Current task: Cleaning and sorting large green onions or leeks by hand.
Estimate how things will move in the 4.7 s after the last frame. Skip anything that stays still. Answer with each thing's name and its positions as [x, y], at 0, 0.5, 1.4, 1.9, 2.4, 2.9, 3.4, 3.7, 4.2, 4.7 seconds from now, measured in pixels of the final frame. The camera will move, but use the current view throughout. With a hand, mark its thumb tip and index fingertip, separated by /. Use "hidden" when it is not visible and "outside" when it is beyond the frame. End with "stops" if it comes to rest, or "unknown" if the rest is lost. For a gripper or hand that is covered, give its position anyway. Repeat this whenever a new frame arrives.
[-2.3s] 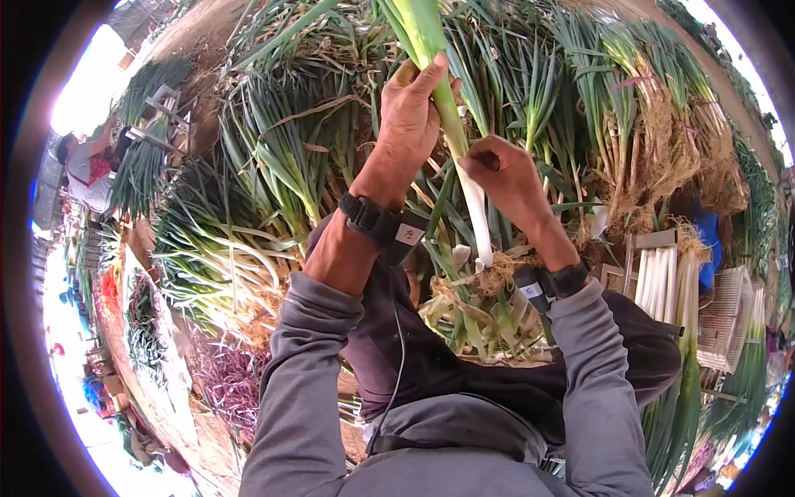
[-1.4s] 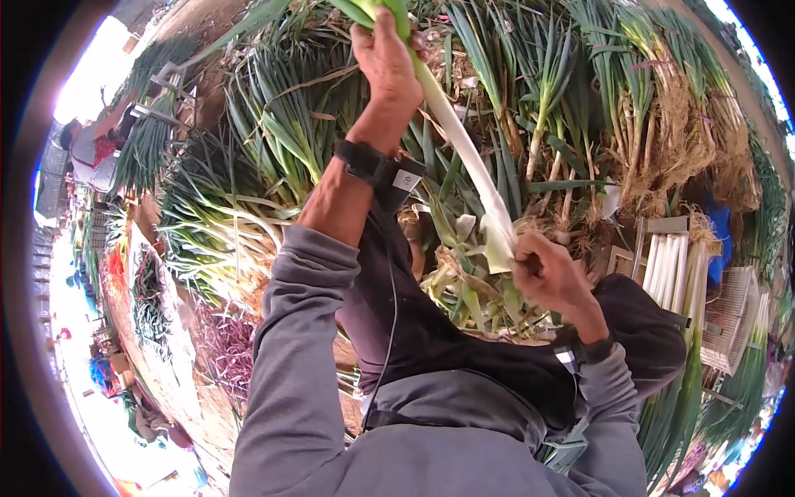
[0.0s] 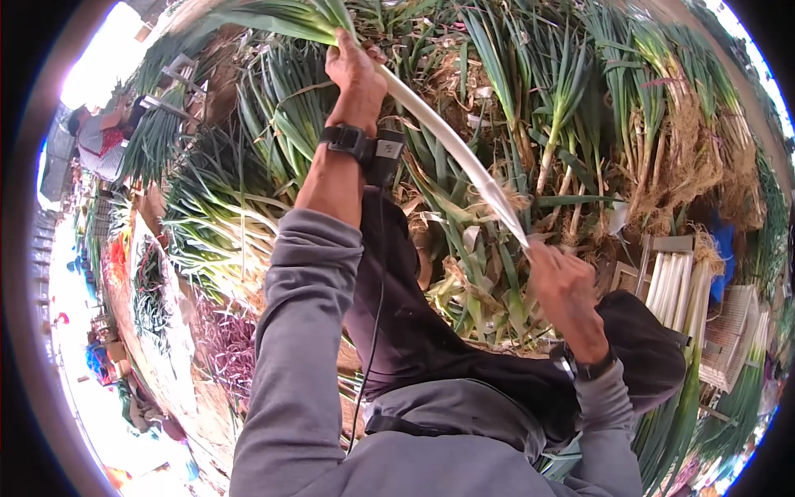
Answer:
large green onion: [388, 80] [402, 61] [396, 70] [491, 39] [581, 103] hidden [677, 373] [682, 354] [680, 353] [689, 349]
left hand: [335, 31]/[348, 39] [336, 20]/[350, 26] [362, 45]/[374, 48] [407, 30]/[421, 35] [544, 97]/[554, 89] [541, 97]/[545, 93] [541, 108]/[544, 108] [561, 128]/[559, 129] [580, 159]/[571, 156] [562, 99]/[560, 98]
right hand: [533, 268]/[534, 258] [527, 236]/[547, 199] [527, 296]/[528, 282] [519, 244]/[516, 217] [593, 91]/[574, 91] unknown

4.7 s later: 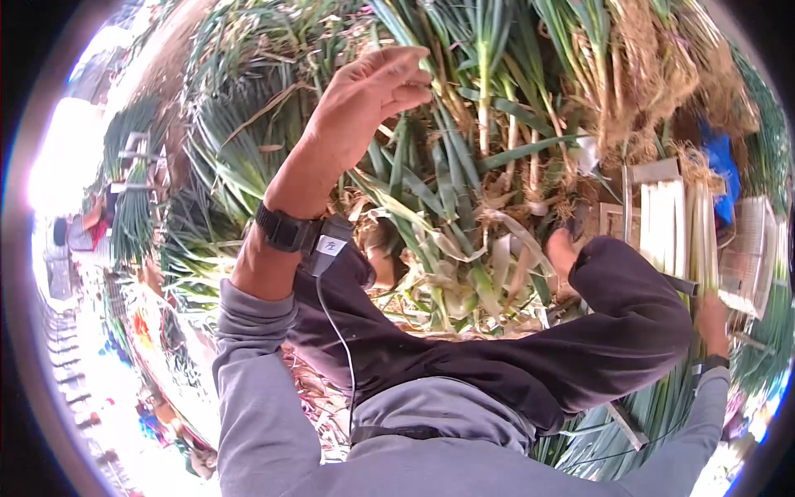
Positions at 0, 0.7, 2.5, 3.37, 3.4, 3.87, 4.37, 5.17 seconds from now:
large green onion: [709, 283] hidden [695, 308] [695, 308] [695, 308] [695, 308] hidden hidden
large green onion: hidden hidden [293, 117] [313, 95] [301, 97] [253, 95] [337, 88] [372, 84]
left hand: [406, 60]/[422, 55] [180, 149]/[195, 131] [268, 101]/[287, 105] [268, 36]/[290, 23] [257, 38]/[279, 25] [203, 60]/[221, 41] [333, 81]/[323, 42] [360, 42]/[356, 28]
right hand: [707, 292]/[711, 288] [408, 178]/[415, 172] [380, 223]/[383, 188] [340, 93]/[346, 91] [345, 101]/[351, 104] [480, 286]/[488, 275] [356, 104]/[352, 69] [352, 88]/[364, 67]

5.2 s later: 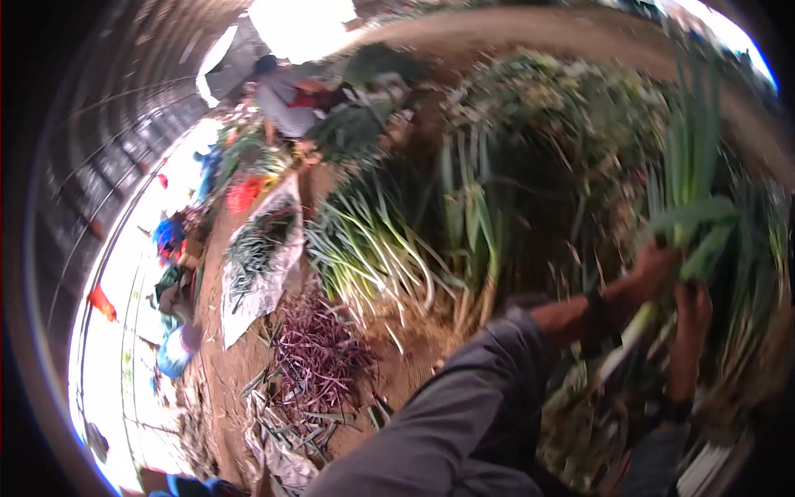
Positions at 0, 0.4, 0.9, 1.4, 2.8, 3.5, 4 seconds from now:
large green onion: [665, 273] [630, 244] [626, 241] [626, 243] [655, 258] [652, 255] [643, 258]
left hand: [683, 247]/[679, 230] [643, 200]/[630, 181] [640, 191]/[632, 171] [641, 181]/[635, 159] [679, 223]/[672, 211] [675, 203]/[670, 198] [667, 195]/[660, 199]
right hand: [682, 284]/[685, 272] [668, 336]/[670, 337] [606, 393]/[614, 387] [609, 351]/[614, 351] [643, 302]/[654, 294] [663, 332]/[669, 332] [595, 422]/[602, 422]

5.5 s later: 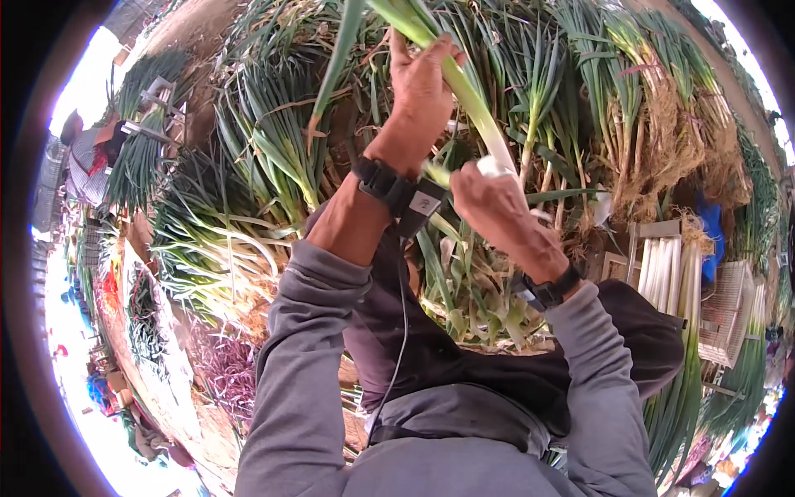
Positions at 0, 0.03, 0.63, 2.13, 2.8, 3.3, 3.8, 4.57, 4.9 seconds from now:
large green onion: [457, 84] [455, 83] [420, 65] [363, 82] [365, 87] [362, 85] [363, 86] [388, 105] [347, 105]
left hand: [455, 42]/[423, 15] [446, 39]/[415, 15] [355, 22]/[342, 11] [291, 27]/[330, 15] [270, 35]/[309, 26] [272, 47]/[310, 44] [282, 47]/[313, 48] [323, 69]/[339, 72] [281, 84]/[288, 86]
right hand: [467, 186]/[470, 179] [466, 202]/[468, 195] [495, 295]/[495, 286] [511, 193]/[507, 200] [504, 201]/[507, 189] [510, 188]/[515, 181] [513, 200]/[527, 167] [541, 272]/[537, 265] [602, 281]/[612, 261]

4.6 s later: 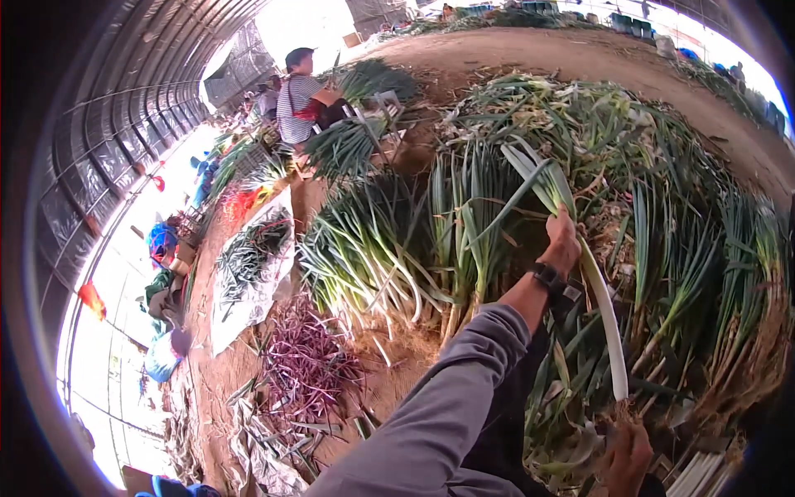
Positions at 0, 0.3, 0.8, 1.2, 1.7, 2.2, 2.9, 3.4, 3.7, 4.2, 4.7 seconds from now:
large green onion: [584, 255] [557, 237] [601, 218] [682, 294] hidden hidden hidden hidden hidden hidden hidden
large green onion: [482, 263] [482, 263] [482, 263] [482, 263] [482, 263] [482, 263] [482, 263] [482, 263] [484, 279] [496, 280] [571, 286]
left hand: [554, 198]/[563, 207] [520, 189]/[523, 194] [578, 188]/[581, 190] [671, 276]/[671, 280] [665, 271]/[667, 279] [659, 276]/[659, 280] [667, 258]/[670, 267] [455, 262]/[457, 269] [480, 310]/[469, 305] [499, 308]/[487, 305] [546, 287]/[549, 298]
right hand: [624, 427]/[622, 424] [655, 455]/[669, 444] [602, 383]/[614, 364] [688, 305]/[689, 288] unknown

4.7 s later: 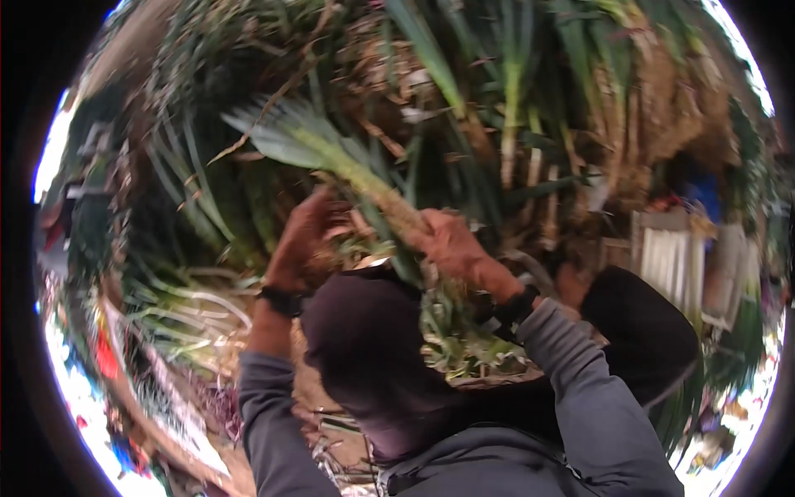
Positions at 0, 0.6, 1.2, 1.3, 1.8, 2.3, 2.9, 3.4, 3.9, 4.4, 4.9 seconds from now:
large green onion: [348, 168] [543, 133] [550, 165] [542, 153] [460, 141] [408, 152] [491, 116] [553, 176] [530, 139] [407, 105] [431, 122]
left hand: [322, 189]/[341, 190] outside/[364, 8] [507, 34]/[504, 38] [482, 18]/[489, 25] [509, 53]/[509, 44] [411, 60]/[394, 37] [457, 55]/[472, 48] [451, 52]/[474, 49] [435, 48]/outside [300, 43]/[275, 14] outside
right hand: [406, 236]/[419, 231] [510, 314]/[539, 263] [545, 186]/[518, 164] [535, 172]/[511, 153] [528, 288]/[523, 272] [488, 315]/[488, 307] [471, 187]/[476, 147] [519, 165]/[516, 135] [497, 202]/[497, 175] [493, 307]/[489, 290] [460, 215]/[473, 170]

